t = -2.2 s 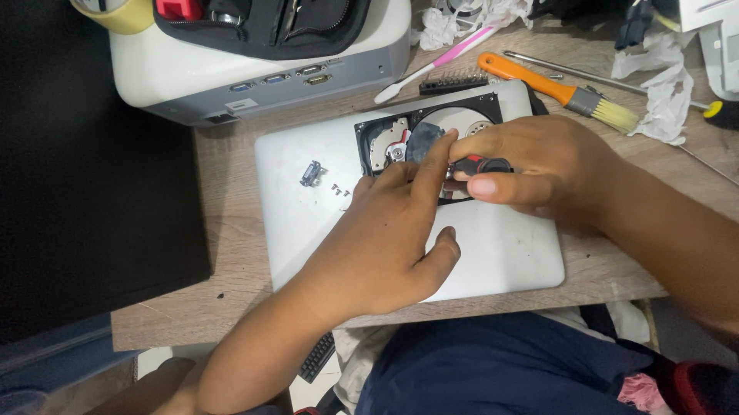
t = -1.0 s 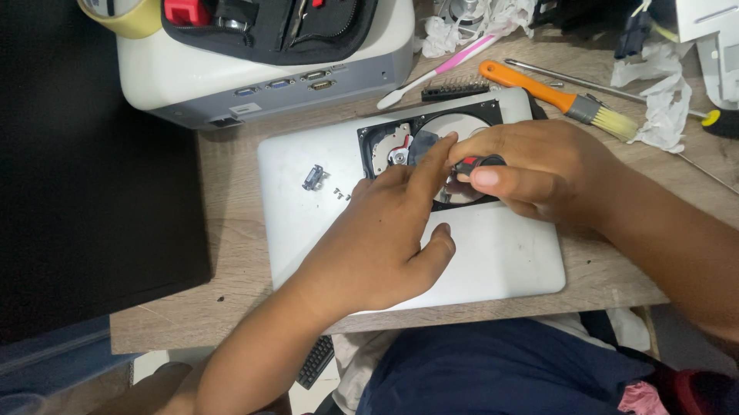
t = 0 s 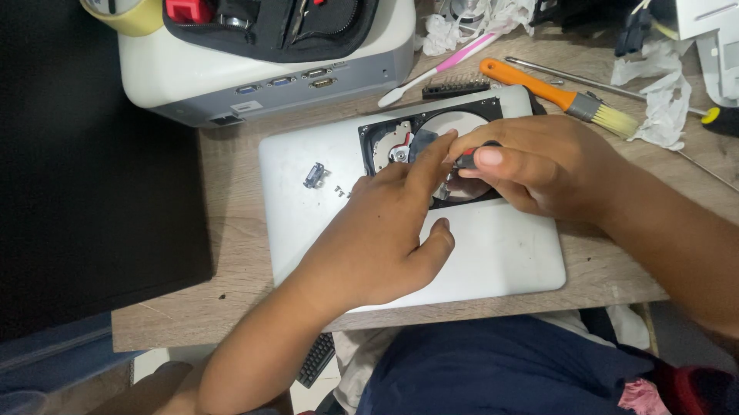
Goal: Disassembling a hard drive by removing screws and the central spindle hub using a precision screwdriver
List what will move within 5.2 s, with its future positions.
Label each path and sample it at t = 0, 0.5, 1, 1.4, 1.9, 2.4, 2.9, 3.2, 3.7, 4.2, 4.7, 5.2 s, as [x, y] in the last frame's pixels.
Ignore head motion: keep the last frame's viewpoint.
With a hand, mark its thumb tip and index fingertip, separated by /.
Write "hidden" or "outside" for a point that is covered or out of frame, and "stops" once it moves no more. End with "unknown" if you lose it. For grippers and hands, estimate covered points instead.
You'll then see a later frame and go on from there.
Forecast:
black and red precision screwdriver: [472, 159] [470, 168] [492, 142] [529, 121] [531, 78] [511, 85] [559, 81] [560, 102] [601, 105] [609, 196] [640, 188] [655, 216]
round metal spindle hub clamp: hidden hidden [459, 159] [459, 159] [459, 159] [477, 140] [487, 145] [481, 156] [476, 159] [481, 161] [485, 171] [490, 177]
left hand: [442, 227]/[452, 134] [442, 227]/[451, 136] [464, 197]/[453, 121] [433, 165]/[444, 127] [457, 182]/[446, 174] [444, 176]/[441, 173] [459, 178]/[453, 172] [465, 182]/[464, 175] [465, 180]/[460, 174] [468, 178]/[464, 171] [473, 195]/[467, 191] [476, 203]/[472, 201]
right hand: [470, 171]/[486, 160] [488, 173]/[476, 183] [477, 168]/[510, 131] [496, 154]/[589, 93] [532, 130]/[503, 110] [497, 167]/[488, 122] [492, 165]/[506, 119] [481, 174]/[499, 132] [503, 151]/[520, 143] [513, 168]/[564, 188] [521, 187]/[524, 184] [532, 177]/[538, 189]

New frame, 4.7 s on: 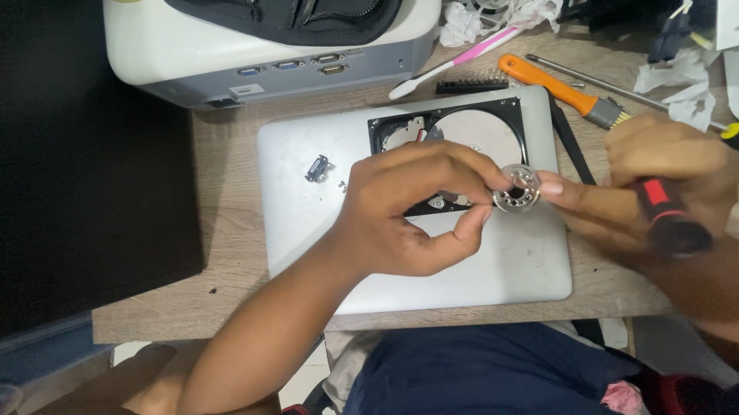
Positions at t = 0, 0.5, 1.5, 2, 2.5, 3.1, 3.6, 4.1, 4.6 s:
black and red precision screwdriver: [664, 209] [678, 240] [673, 202] [710, 102] [655, 147] [596, 96] [586, 90] [566, 90] [581, 88]
round metal spindle hub clamp: [516, 189] [522, 196] [522, 194] [528, 189] [524, 184] [521, 183] [515, 178] [505, 170] [489, 149]
left hand: [493, 208]/[487, 204] [495, 218]/[491, 215] [492, 213]/[482, 217] [491, 216]/[480, 221] [494, 205]/[488, 206] [494, 197]/[489, 191] [488, 191]/[485, 188] [484, 181]/[481, 176] [468, 160]/[468, 161]
right hand: [535, 198]/[540, 195] [547, 187]/[555, 202] [539, 189]/[543, 186] [595, 136]/[587, 114] [543, 181]/[537, 159] [539, 161]/[536, 163] [536, 157]/[528, 151] [514, 152]/[515, 146] [472, 166]/[504, 113]

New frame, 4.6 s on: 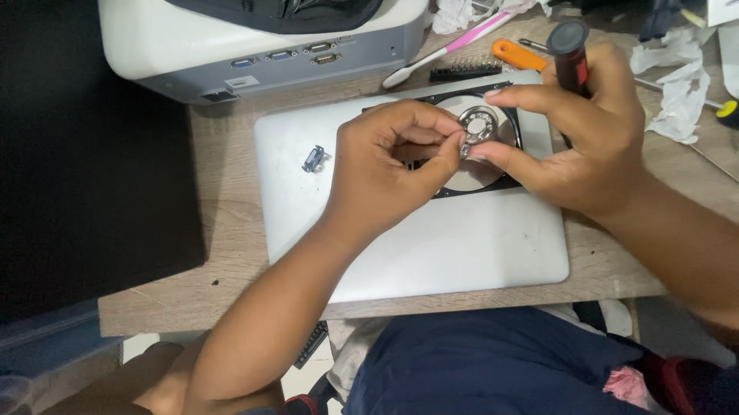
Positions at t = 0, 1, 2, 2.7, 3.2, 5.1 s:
black and red precision screwdriver: [573, 66] [502, 91] [508, 82] [521, 101] [524, 103] [612, 132]
round metal spindle hub clamp: [478, 124] [472, 135] [468, 144] [469, 140] stops
left hand: [461, 141]/[461, 141] [441, 145]/[439, 144] [438, 161]/[433, 160] [442, 150]/[435, 153] [438, 139]/[433, 149] [452, 141]/[439, 155]
right hand: [467, 149]/[497, 93] [491, 152]/[463, 113] [482, 155]/[470, 118] [485, 163]/[476, 128] [489, 166]/[477, 130] [625, 136]/[583, 121]

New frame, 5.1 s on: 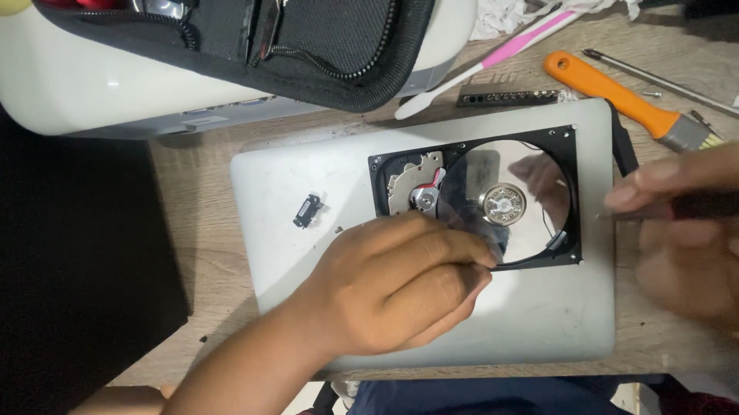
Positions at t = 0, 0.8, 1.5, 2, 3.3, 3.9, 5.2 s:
black and red precision screwdriver: [693, 206] [646, 309] [635, 308] [639, 280] [636, 257] [599, 255] [510, 236]
left hand: [487, 267]/[467, 277] [489, 275]/[487, 254] [488, 291]/[492, 279] [480, 284]/[485, 280] [438, 273]/[511, 229] [432, 267]/[498, 208] [486, 268]/[477, 236]
right hand: [715, 224]/[650, 176] [645, 296]/[569, 276] [609, 329]/[580, 283] [590, 286]/[560, 267] [570, 259]/[553, 219] [573, 260]/[551, 217] [521, 243]/[657, 235]

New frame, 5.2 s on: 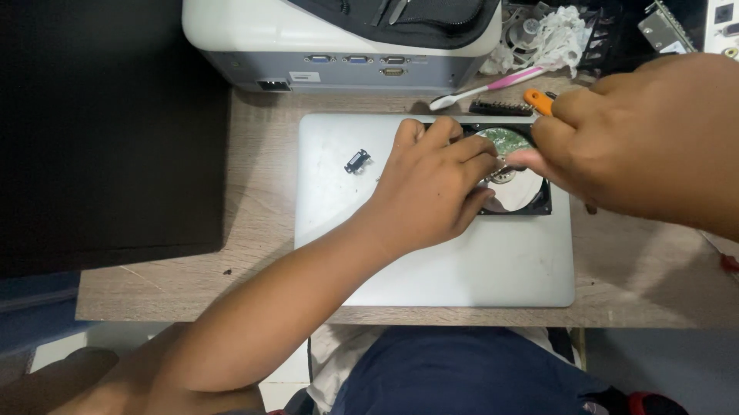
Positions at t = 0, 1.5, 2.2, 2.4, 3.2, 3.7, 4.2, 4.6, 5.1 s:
black and red precision screwdriver: [512, 165] [552, 133] [541, 136] [547, 138] [543, 129] [544, 127] [578, 116] [505, 124] [474, 119]
left hand: [492, 194]/[489, 167] [492, 246]/[495, 178] [492, 247]/[495, 177] [492, 246]/[494, 180] [488, 242]/[493, 177] [500, 232]/[497, 174] [500, 231]/[497, 178] [481, 246]/[499, 176] [477, 245]/[477, 191]
right hand: [519, 167]/[598, 153] [525, 167]/[581, 113] [517, 167]/[567, 107] [515, 164]/[567, 122] [524, 157]/[581, 85] [524, 154]/[581, 107] [560, 142]/[593, 106] [501, 169]/[504, 168] [494, 176]/[506, 170]

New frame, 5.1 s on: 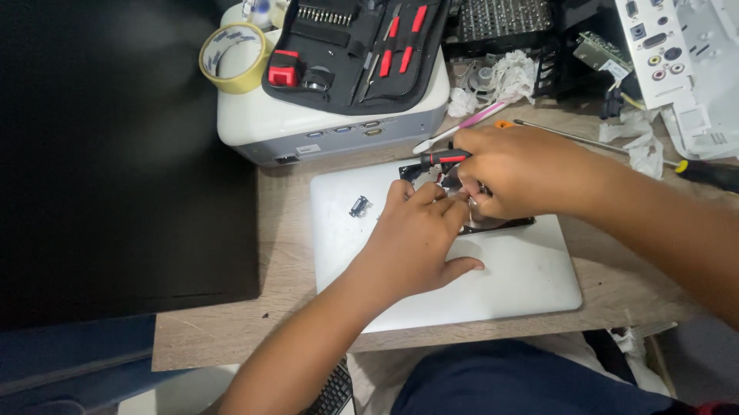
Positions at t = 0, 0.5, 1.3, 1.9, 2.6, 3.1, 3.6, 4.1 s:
black and red precision screwdriver: [453, 157] [449, 157] [492, 127] [483, 144] [481, 140] [474, 149] [551, 119] [553, 142]
tiny silver screw: [473, 203] [473, 199] [500, 184] [491, 193] [493, 188] hidden hidden hidden
left hand: [473, 264]/[464, 217] [470, 267]/[461, 219] [475, 269]/[475, 194] [474, 271]/[474, 198] [475, 272]/[475, 199] [476, 272]/[475, 199] [482, 269]/[470, 206] [481, 259]/[481, 200]
right hand: [482, 201]/[491, 194] [481, 196]/[487, 189] [505, 182]/[505, 181] [504, 192]/[505, 190] [504, 184]/[504, 183] [498, 192]/[502, 180] [534, 138]/[542, 92] [528, 166]/[592, 104]

